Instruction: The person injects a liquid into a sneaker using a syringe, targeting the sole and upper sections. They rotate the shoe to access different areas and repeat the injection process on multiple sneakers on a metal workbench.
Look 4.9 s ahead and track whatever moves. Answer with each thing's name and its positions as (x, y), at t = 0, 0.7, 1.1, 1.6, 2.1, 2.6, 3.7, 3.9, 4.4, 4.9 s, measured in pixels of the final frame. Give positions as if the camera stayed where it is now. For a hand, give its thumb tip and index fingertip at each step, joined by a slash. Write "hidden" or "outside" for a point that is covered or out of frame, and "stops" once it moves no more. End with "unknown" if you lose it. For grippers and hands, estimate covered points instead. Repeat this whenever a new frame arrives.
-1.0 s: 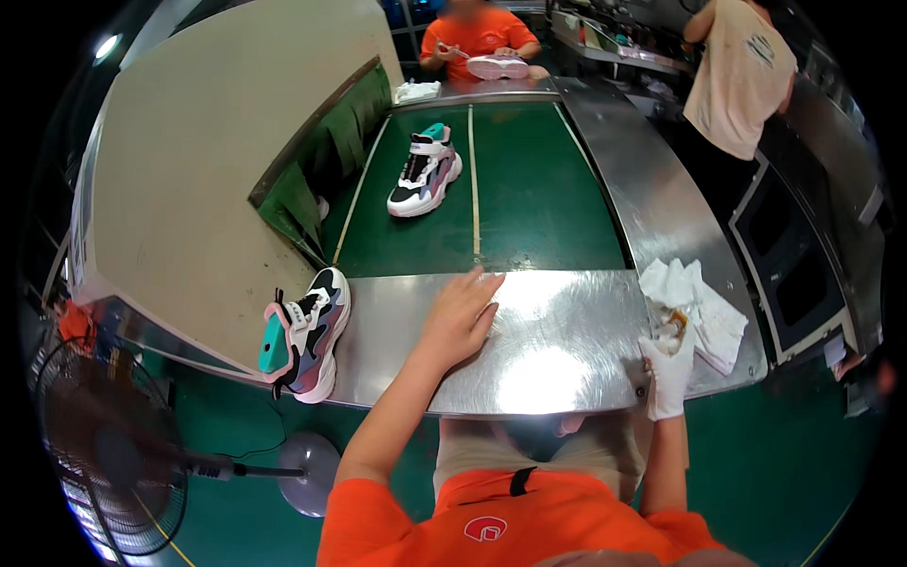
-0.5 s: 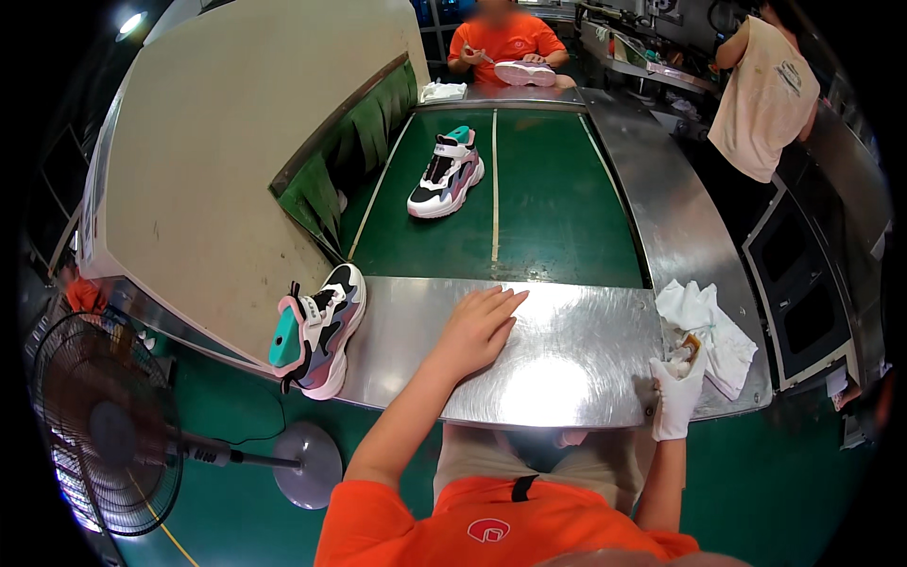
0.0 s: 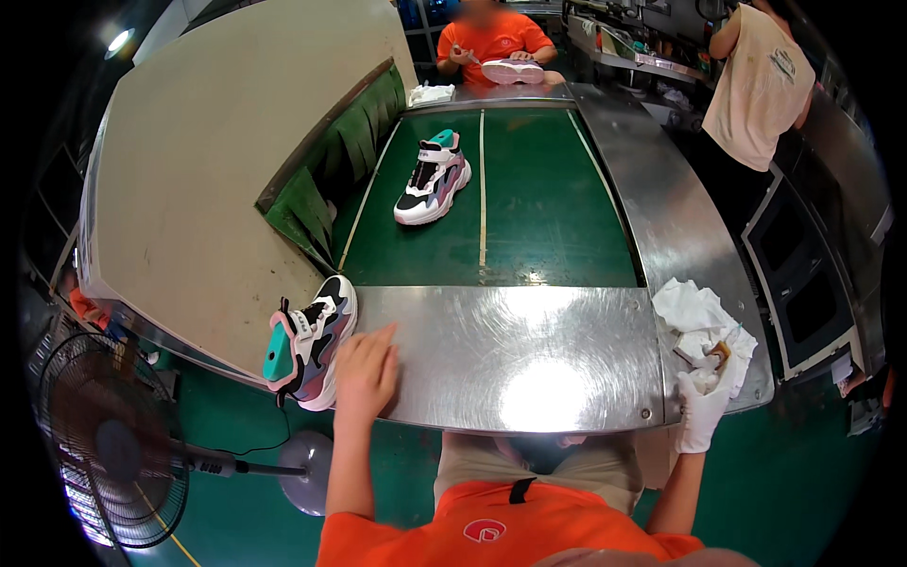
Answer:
crumpled white cloth: (689, 306) (689, 306) (701, 310) (682, 294) (651, 300) (689, 298) (683, 294) stops
amber glue syringe: (720, 353) (705, 367) (725, 372) (712, 351) (700, 351) (709, 356) (723, 343) (721, 338) (721, 350) (715, 348)
left hand: (390, 352)/(391, 328) (421, 341)/(424, 321) (686, 315)/(698, 290) (679, 284)/(682, 288) (659, 284)/(649, 284) (676, 313)/(675, 257) (571, 274)/(557, 264) (565, 291)/(549, 262) (561, 337)/(564, 326) (543, 290)/(556, 298)
right hand: (681, 378)/(724, 344) (686, 402)/(709, 356) (707, 398)/(726, 364) (723, 405)/(710, 338) (674, 393)/(700, 343) (679, 393)/(707, 353) (703, 365)/(723, 337) (702, 358)/(719, 331) (693, 378)/(724, 342) (688, 371)/(717, 336)

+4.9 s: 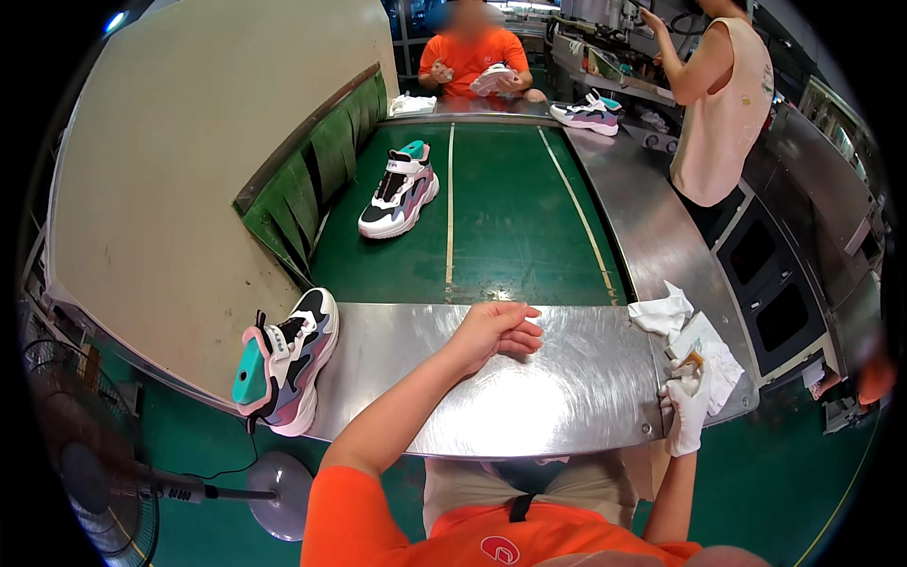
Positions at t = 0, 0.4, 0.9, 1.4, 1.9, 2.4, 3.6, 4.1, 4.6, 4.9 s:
crumpled white cloth: (660, 312) (660, 312) (660, 312) (660, 312) (660, 312) (660, 312) (660, 312) (660, 312) (691, 310) (677, 304)
left hand: (523, 308)/(535, 316) (524, 321)/(526, 298) (526, 318)/(536, 311) stops
right hand: (667, 386)/(695, 351) (664, 386)/(687, 354) (671, 386)/(697, 352) (676, 389)/(699, 357) (668, 386)/(692, 356) (668, 379)/(693, 349) (651, 397)/(691, 356) (667, 392)/(699, 356) (679, 400)/(697, 367) (669, 409)/(696, 372)

